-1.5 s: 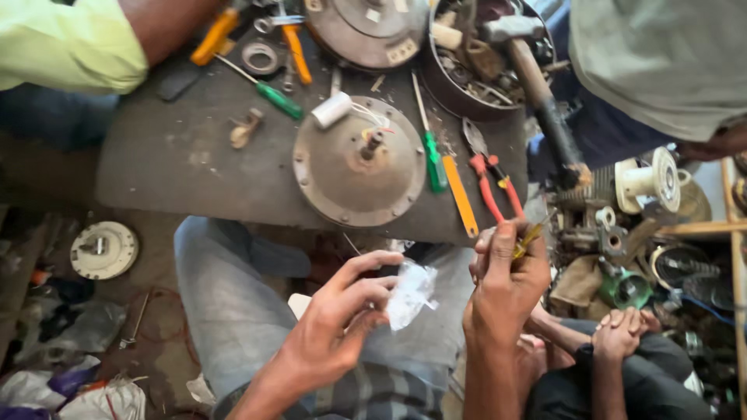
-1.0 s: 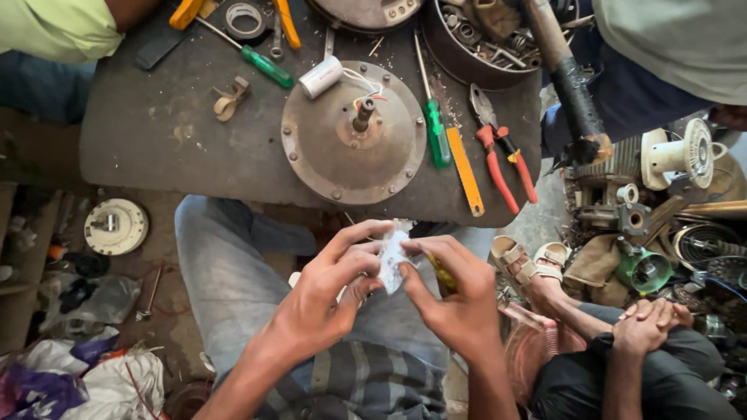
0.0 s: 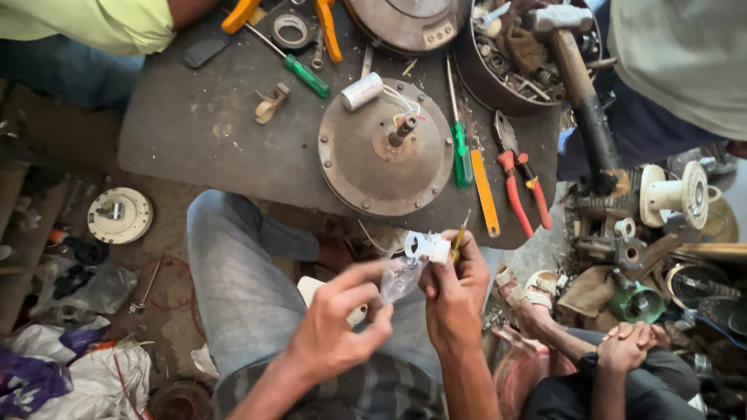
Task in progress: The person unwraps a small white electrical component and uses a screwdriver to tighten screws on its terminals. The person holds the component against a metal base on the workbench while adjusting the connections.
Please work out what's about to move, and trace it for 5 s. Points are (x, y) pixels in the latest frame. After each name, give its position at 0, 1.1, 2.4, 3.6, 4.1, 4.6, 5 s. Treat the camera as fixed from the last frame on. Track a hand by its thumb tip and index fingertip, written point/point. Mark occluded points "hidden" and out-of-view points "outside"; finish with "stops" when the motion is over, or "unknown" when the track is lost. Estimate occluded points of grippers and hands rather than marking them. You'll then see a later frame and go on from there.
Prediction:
white plastic capacitor holder with terminals: (427, 247) (313, 278) (233, 165) (298, 206) (368, 192) (367, 196) (387, 210)
yellow tester screwdriver: (459, 241) (483, 208) (490, 223) (447, 139) (427, 226) (413, 225) (429, 224)
left hand: (390, 311)/(378, 307) (335, 290)/(313, 264) (277, 175)/(284, 154) (311, 215)/(306, 186) (358, 210)/(366, 176) (356, 217)/(359, 173) (360, 233)/(382, 182)
right hand: (438, 248)/(439, 245) (452, 204)/(480, 188) (472, 201)/(476, 192) (453, 143)/(448, 131) (390, 215)/(399, 206) (375, 218)/(383, 207) (386, 227)/(411, 196)

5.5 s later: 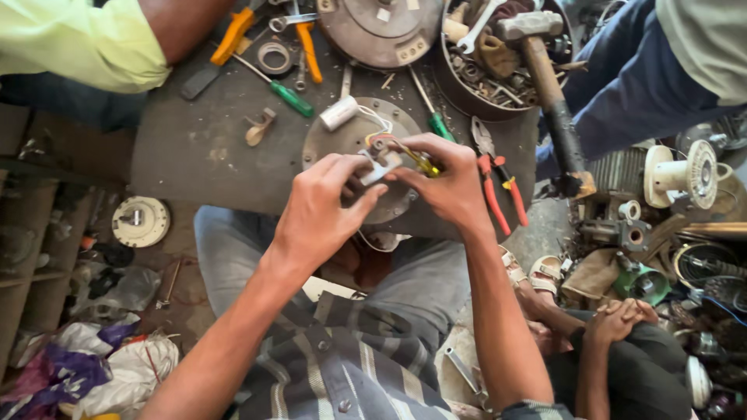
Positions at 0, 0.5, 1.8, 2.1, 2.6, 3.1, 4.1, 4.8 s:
white plastic capacitor holder with terminals: (379, 168) (373, 158) stops
yellow tester screwdriver: (421, 162) (415, 157) (393, 170) (400, 179) (412, 184) (411, 204) (412, 199) (409, 197)
left hand: (381, 189)/(370, 159) (371, 176)/(364, 143) (362, 168)/(359, 141) (365, 168)/(360, 143) (370, 173)/(364, 135) (376, 168)/(374, 133) stops
right hand: (392, 174)/(399, 145) (382, 163)/(401, 139) (381, 162)/(391, 158) (382, 168)/(396, 163) (399, 179)/(404, 165) (398, 196)/(406, 180) (404, 192)/(414, 189) (401, 192)/(412, 194)

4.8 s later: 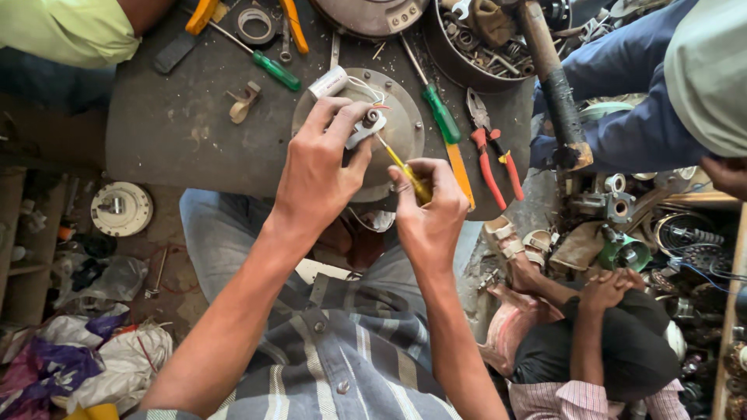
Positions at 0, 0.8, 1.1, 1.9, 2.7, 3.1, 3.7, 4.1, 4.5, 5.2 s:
yellow tester screwdriver: (406, 171) (392, 162) (401, 177) (397, 165) (399, 169) (360, 152) (424, 192) (378, 68) (403, 69) (436, 134)
white cylindrical capacitor with wires: (328, 83) (328, 83) (328, 83) (328, 83) (328, 83) (328, 83) (328, 83) (330, 79) (360, 58) (396, 115)
left hand: (370, 142)/(370, 106) (367, 141)/(371, 106) (367, 141)/(370, 104) (369, 142)/(373, 107) (364, 140)/(372, 100) (353, 142)/(376, 106) (377, 146)/(371, 107) (378, 134)/(370, 95) (371, 130)/(380, 86) (362, 145)/(391, 79)
right hand: (397, 166)/(409, 168) (402, 158)/(400, 178) (390, 164)/(405, 172) (400, 173)/(407, 162) (392, 165)/(404, 173) (377, 154)/(373, 175) (426, 199)/(424, 202) (363, 75)/(358, 42) (378, 69)/(376, 36) (407, 123)/(403, 104)

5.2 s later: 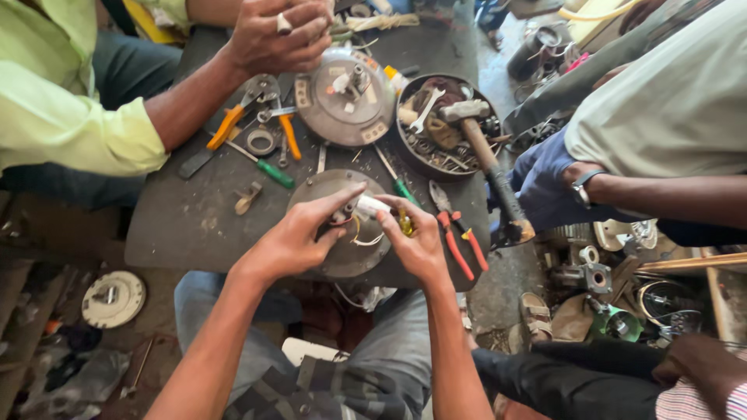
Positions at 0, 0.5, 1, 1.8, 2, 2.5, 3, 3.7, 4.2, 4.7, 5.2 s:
white plastic capacitor holder with terminals: (345, 211) (348, 212) (349, 213) (332, 271) (334, 241) (338, 214) (342, 215) (346, 210) (347, 209) (344, 215) (343, 218)
yellow tester screwdriver: (405, 222) (389, 215) (388, 240) (376, 262) (381, 244) (386, 240) (387, 242) (407, 243) (416, 247) (409, 255) (384, 257)
white cylindrical capacitor with wires: (372, 208) (368, 203) (365, 206) (345, 247) (350, 220) (356, 205) (357, 207) (363, 205) (359, 200) (340, 193) (348, 194)
left hand: (343, 233)/(363, 183) (334, 238)/(368, 189) (335, 239)/(367, 185) (329, 273)/(328, 264) (316, 249)/(340, 227) (323, 237)/(349, 208) (327, 239)/(350, 209) (334, 229)/(361, 203) (333, 225)/(352, 198) (348, 224)/(344, 192) (342, 230)/(357, 196)
right hand: (380, 214)/(377, 199) (362, 203)/(367, 194) (365, 220)/(374, 201) (357, 248)/(359, 230) (365, 229)/(363, 211) (369, 222)/(368, 205) (372, 225)/(372, 206) (397, 223)/(384, 216) (414, 223)/(397, 219) (391, 235)/(387, 228) (371, 250)/(380, 239)

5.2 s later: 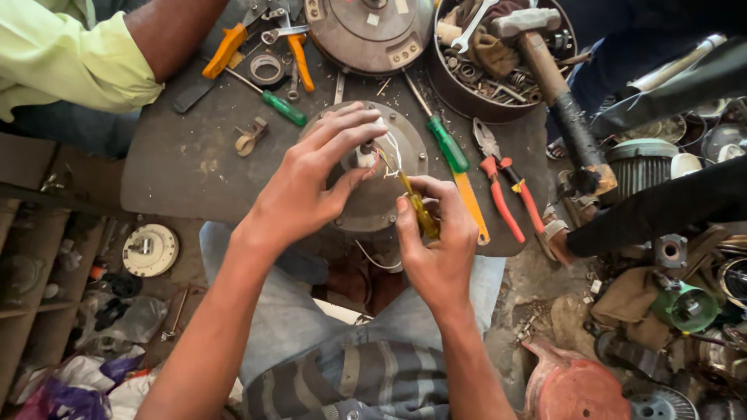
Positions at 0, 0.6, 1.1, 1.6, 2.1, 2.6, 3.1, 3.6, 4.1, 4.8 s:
yellow tester screwdriver: (419, 208) (402, 176) (400, 172) (403, 172) (399, 174) (399, 172) (397, 172) (391, 175) (438, 195) (396, 217)
left hand: (365, 173)/(384, 125) (344, 161)/(346, 157) (359, 164)/(356, 161) (343, 165)/(347, 157) (356, 172)/(355, 157) (340, 152)/(342, 169) (358, 166)/(352, 164) (353, 158)/(349, 171) (355, 167)/(348, 160) (366, 183)/(373, 117)
right hand: (402, 199)/(414, 185) (375, 168)/(376, 154) (376, 165)/(378, 154) (376, 166)/(378, 153) (375, 167)/(376, 155) (372, 166)/(375, 154) (374, 167)/(375, 154) (371, 171)/(373, 157) (413, 180)/(419, 170) (382, 206)/(390, 189)

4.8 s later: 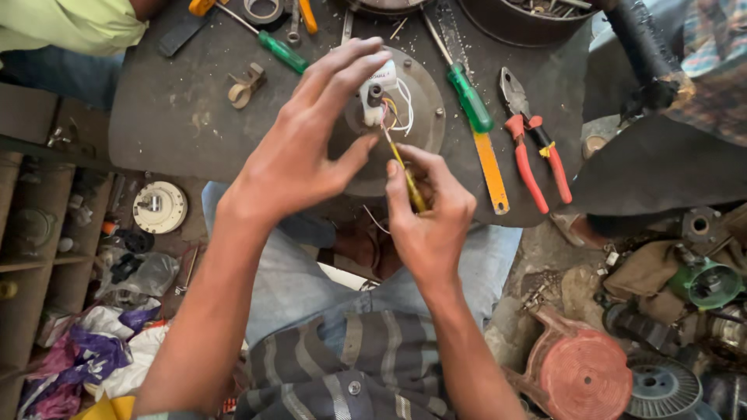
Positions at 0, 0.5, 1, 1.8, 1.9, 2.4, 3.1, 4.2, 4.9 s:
white plastic capacitor holder with terminals: (372, 111) (373, 110) (375, 113) (376, 115) (376, 115) (375, 116) (375, 118) (364, 112) (356, 112)
yellow tester screwdriver: (407, 178) (405, 166) (425, 162) (412, 157) (408, 157) (410, 156) (408, 152) (416, 141) (377, 148)
left hand: (374, 138)/(384, 53) (377, 118)/(387, 69) (378, 121)/(379, 70) (375, 125)/(382, 70) (377, 128)/(382, 71) (376, 125)/(383, 71) (379, 129)/(382, 70) (355, 133)/(387, 93) (340, 127)/(374, 93)
right hand: (392, 165)/(402, 147) (396, 162)/(404, 131) (409, 142)/(409, 135) (398, 148)/(405, 129) (399, 145)/(405, 129) (402, 149)/(407, 134) (403, 152)/(409, 136) (384, 134)/(392, 115) (363, 125)/(385, 107)

